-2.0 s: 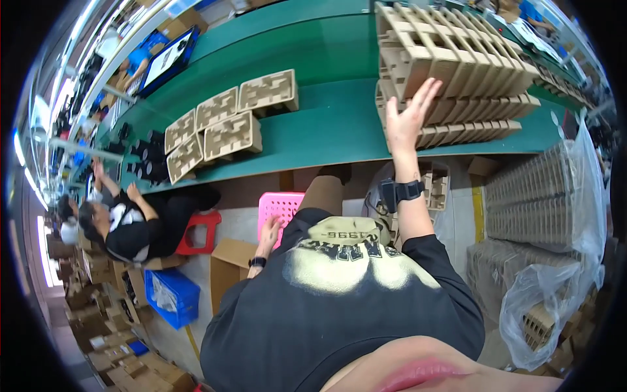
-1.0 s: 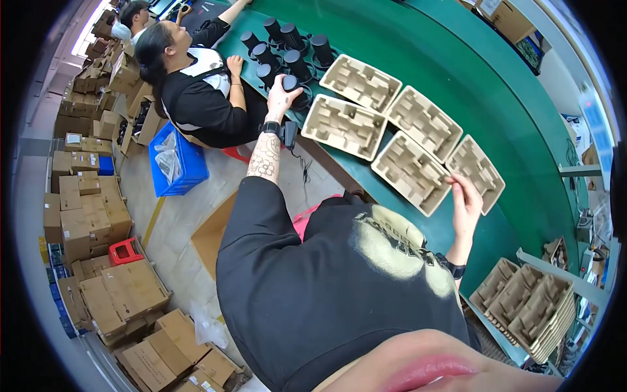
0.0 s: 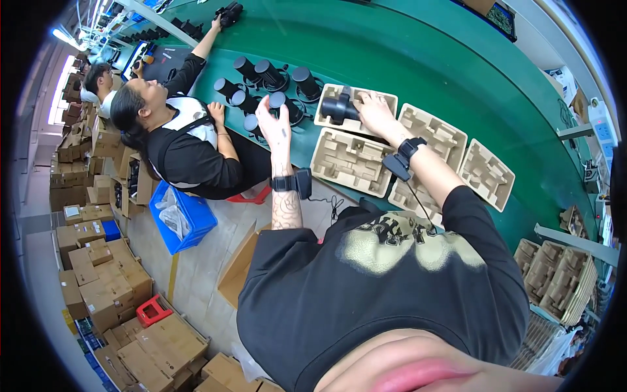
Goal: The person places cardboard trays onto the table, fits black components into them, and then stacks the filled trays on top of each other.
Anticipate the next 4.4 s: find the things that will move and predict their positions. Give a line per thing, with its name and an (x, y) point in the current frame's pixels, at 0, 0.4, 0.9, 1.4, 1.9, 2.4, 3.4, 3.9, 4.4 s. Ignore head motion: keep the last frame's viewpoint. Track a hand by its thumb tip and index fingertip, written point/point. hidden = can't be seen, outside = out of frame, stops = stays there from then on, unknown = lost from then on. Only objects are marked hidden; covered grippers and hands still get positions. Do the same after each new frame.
black cylindrical component: (284, 107) (269, 102) (418, 122) (416, 128) (410, 119) (426, 126) stops
black cylindrical component: (256, 125) (256, 125) (256, 125) (270, 120) (275, 110) (359, 120) (470, 147) (481, 162) (481, 161)
black cylindrical component: (306, 83) (306, 83) (306, 83) (306, 83) (306, 83) (306, 83) (306, 83) (303, 76) (396, 166)
left hand: (283, 103)/(268, 96) (267, 107)/(245, 108) (330, 132)/(331, 128) (273, 111)/(263, 106) (261, 126)/(255, 116) (323, 133)/(347, 129) (379, 150)/(381, 146) (312, 74)/(300, 63) (371, 168)/(383, 185)
right hand: (361, 116)/(355, 98) (399, 152)/(398, 124) (418, 139)/(431, 115) (428, 147)/(431, 126) (410, 127)/(420, 103) (402, 158)/(409, 131) (477, 145)/(483, 135) (469, 157)/(482, 144) (387, 192)/(388, 150)

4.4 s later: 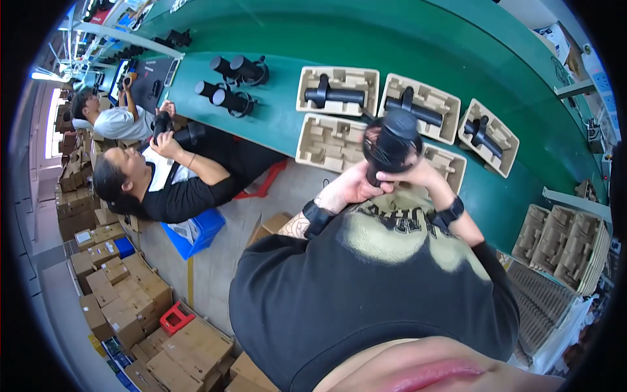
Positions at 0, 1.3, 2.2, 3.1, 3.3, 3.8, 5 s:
molded cardboard tray: (338, 91) (338, 91) (338, 91) (338, 91) (338, 91) (338, 91) (460, 68)
molded cardboard tray: (488, 137) (488, 137) (488, 137) (488, 127) (483, 125) (489, 126) (567, 150)
black cylindrical component: (333, 95) (333, 95) (333, 95) (333, 95) (333, 95) (333, 95) (453, 69)
black cylindrical component: (482, 136) (482, 136) (482, 136) (482, 127) (478, 126) (483, 127) (565, 148)
black cylindrical component: (392, 145) (328, 133) stops
black cylindrical component: (233, 101) (290, 103) (419, 160) stops
black cylindrical component: (249, 70) (249, 70) (245, 56) (269, 67) (264, 70) (268, 60) hidden
left hand: (367, 151)/(381, 167) (291, 105)/(321, 97) (257, 52)/(244, 45) (272, 51)/(260, 49) (266, 54)/(258, 52) (328, 36)/(321, 37) (497, 104)/(497, 95)
right hand: (386, 174)/(381, 130) (401, 152)/(414, 100) (450, 170)/(443, 145) (454, 111)/(466, 105) (447, 118)/(461, 110) (450, 116)/(458, 116) (513, 186)/(523, 182)

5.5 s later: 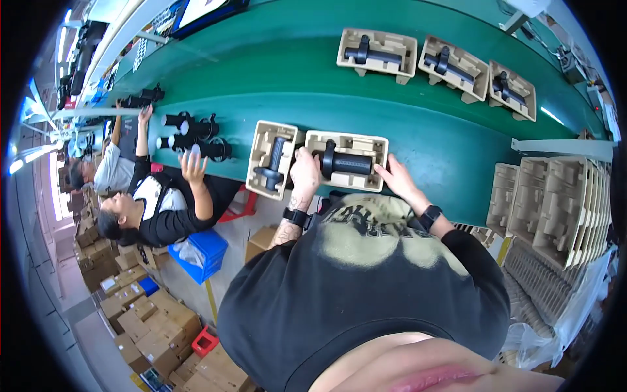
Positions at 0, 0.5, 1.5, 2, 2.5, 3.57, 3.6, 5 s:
molded cardboard tray: (271, 160) (274, 163) (287, 135) (241, 64) (252, 71) (383, 35) (388, 35) (442, 57)
molded cardboard tray: (346, 161) (345, 152) (365, 123) (301, 50) (319, 59) (455, 52) (462, 52) (495, 76)
black cylindrical component: (272, 165) (272, 175) (282, 140) (234, 69) (247, 74) (373, 36) (378, 36) (439, 57)
black cylindrical component: (344, 162) (339, 154) (359, 128) (297, 53) (313, 64) (451, 51) (457, 50) (492, 76)
stack of nested cardboard trays: (574, 212) (574, 212) (574, 212) (574, 212) (574, 212) (574, 212) (574, 212) (542, 156)
left hand: (316, 153)/(304, 158) (285, 149)/(281, 144) (329, 124)/(319, 126) (271, 51)/(260, 51) (290, 57)/(281, 55) (432, 44)/(422, 41) (442, 47)/(431, 43) (472, 91)/(483, 78)
right hand: (377, 169)/(381, 160) (381, 158)/(384, 153) (420, 126)/(423, 119) (482, 83)/(475, 87) (480, 119)/(479, 118) (452, 143)/(460, 135) (452, 142)/(459, 135) (493, 219)/(528, 231)

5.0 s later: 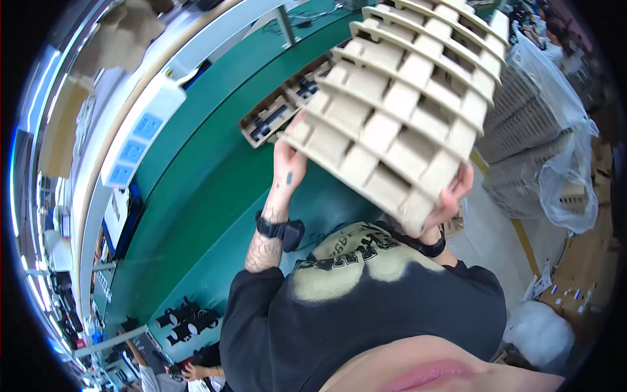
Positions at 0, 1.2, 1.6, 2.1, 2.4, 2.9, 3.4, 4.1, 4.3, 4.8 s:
stack of nested cardboard trays: (402, 108) (303, 217) (261, 212) (254, 209) (251, 214) (242, 215) (232, 213) (226, 231) (229, 235) (238, 245)
molded cardboard tray: hidden hidden hidden hidden hidden hidden hidden (211, 281) (164, 311) (235, 314)
left hand: (312, 136)/(310, 115) (266, 274)/(261, 266) (308, 272)/(311, 268) (247, 243)/(240, 236) (251, 249)/(237, 238) (237, 249)/(229, 243) (242, 252)/(249, 244) (208, 260)/(210, 265) (162, 277)/(167, 282) (221, 319)/(221, 323)
right hand: (413, 203)/(452, 171) (349, 146)/(353, 141) (273, 177)/(278, 159) (283, 208)/(285, 190) (281, 212)/(283, 193) (273, 213)/(274, 196) (266, 204)/(268, 195) (238, 192)/(238, 187) (200, 193)/(197, 186) (286, 260)/(275, 242)

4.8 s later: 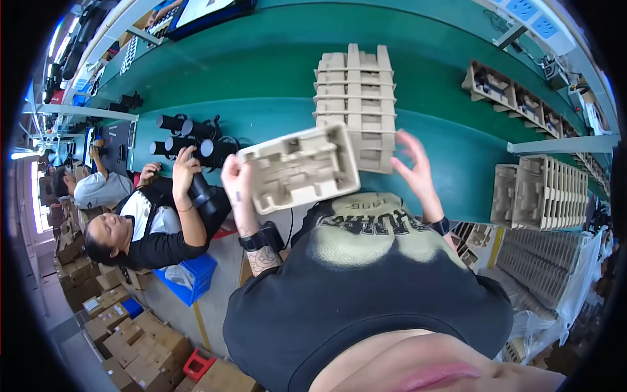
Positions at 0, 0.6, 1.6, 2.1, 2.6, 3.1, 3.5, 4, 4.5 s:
stack of nested cardboard trays: (356, 108) (358, 99) (404, 90) (418, 94) (425, 98) (421, 82) (437, 63) (437, 63) (434, 109)
molded cardboard tray: (299, 169) (286, 165) (316, 138) stops
molded cardboard tray: hidden hidden (416, 126) (428, 128) (438, 141) (436, 116) (478, 126) (377, 174) (374, 167)
left hand: (248, 161)/(245, 166) (252, 170)/(250, 164) (382, 123)/(370, 103) (373, 109)/(366, 111) (369, 129)/(369, 128) (375, 104)/(372, 104) (385, 129)/(376, 133) (338, 159)/(334, 141) (388, 131)/(377, 135)
right hand: (391, 163)/(394, 139) (388, 153)/(403, 133) (448, 116)/(451, 122) (460, 124)/(465, 127) (470, 122)/(474, 124) (468, 120)/(474, 117) (500, 141)/(510, 137) (405, 159)/(407, 147) (461, 129)/(467, 124)

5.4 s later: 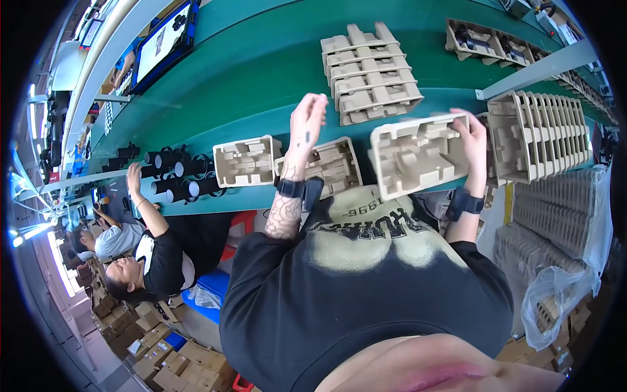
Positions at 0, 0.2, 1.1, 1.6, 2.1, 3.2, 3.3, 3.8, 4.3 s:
stack of nested cardboard trays: (369, 74) (365, 77) (348, 51) (343, 66) (344, 87) (370, 35) (355, 35) (332, 46) (368, 65)
molded cardboard tray: (423, 155) (433, 168) stops
molded cardboard tray: hidden hidden (346, 28) (340, 46) (307, 37) (349, 125) stops
molded cardboard tray: hidden hidden hidden hidden hidden (369, 19) (353, 20) (330, 31) (326, 21)
left hand: (337, 117)/(331, 119) (342, 122)/(334, 120) (286, 21)/(285, 34) (292, 38)/(289, 45) (234, 30)/(230, 25) (305, 48)/(305, 54) (307, 21)/(304, 33) (288, 40)/(285, 51) (270, 31)/(261, 35)
right hand: (455, 124)/(452, 112) (465, 143)/(469, 129) (398, 8)/(398, 3) (377, 23)/(384, 21) (391, 7)/(386, 4) (409, 16)/(407, 17) (398, 13)/(398, 15) (381, 20)/(383, 17) outside

